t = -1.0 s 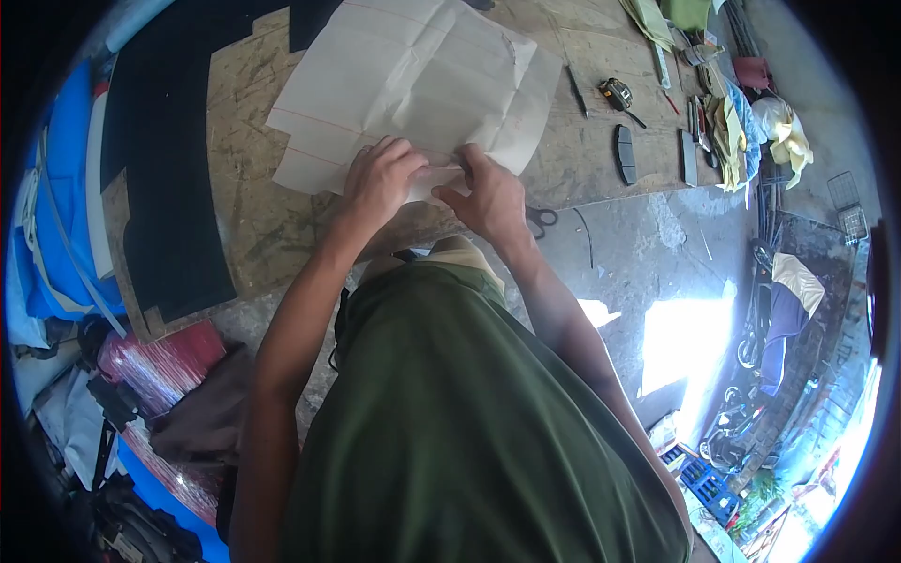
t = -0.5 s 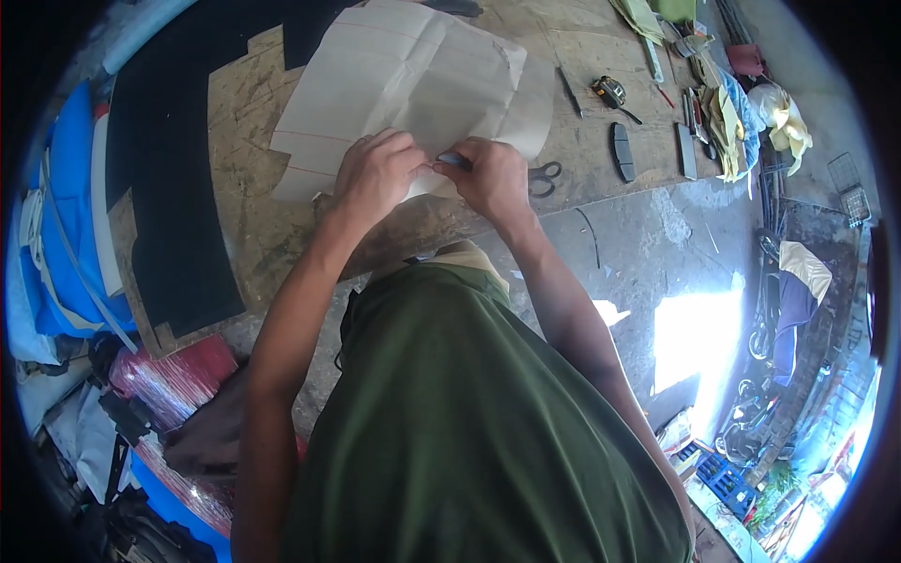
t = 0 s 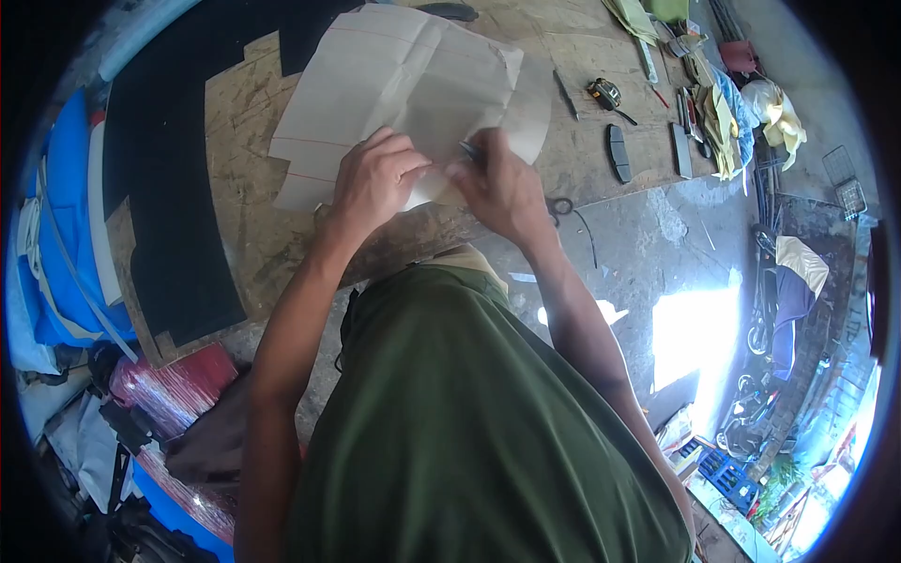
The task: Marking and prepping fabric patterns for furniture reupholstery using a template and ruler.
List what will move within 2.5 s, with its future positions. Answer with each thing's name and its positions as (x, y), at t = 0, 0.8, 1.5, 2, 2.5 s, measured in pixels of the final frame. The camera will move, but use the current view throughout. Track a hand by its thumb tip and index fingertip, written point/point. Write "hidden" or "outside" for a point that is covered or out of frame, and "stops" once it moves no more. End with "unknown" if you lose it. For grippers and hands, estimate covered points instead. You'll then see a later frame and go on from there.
paper pattern template with red lines: (412, 106) (418, 106) (429, 112) (406, 120) (396, 126)
black-handled scissors: (521, 186) (540, 196) (531, 196) (537, 224) (497, 202)
left hand: (422, 169)/(427, 163) (429, 172)/(437, 170) (440, 174)/(441, 168) (431, 206)/(437, 184) (432, 211)/(433, 188)
right hand: (459, 167)/(472, 166) (464, 175)/(478, 176) (469, 177)/(473, 178) (493, 190)/(498, 187) (455, 203)/(449, 189)

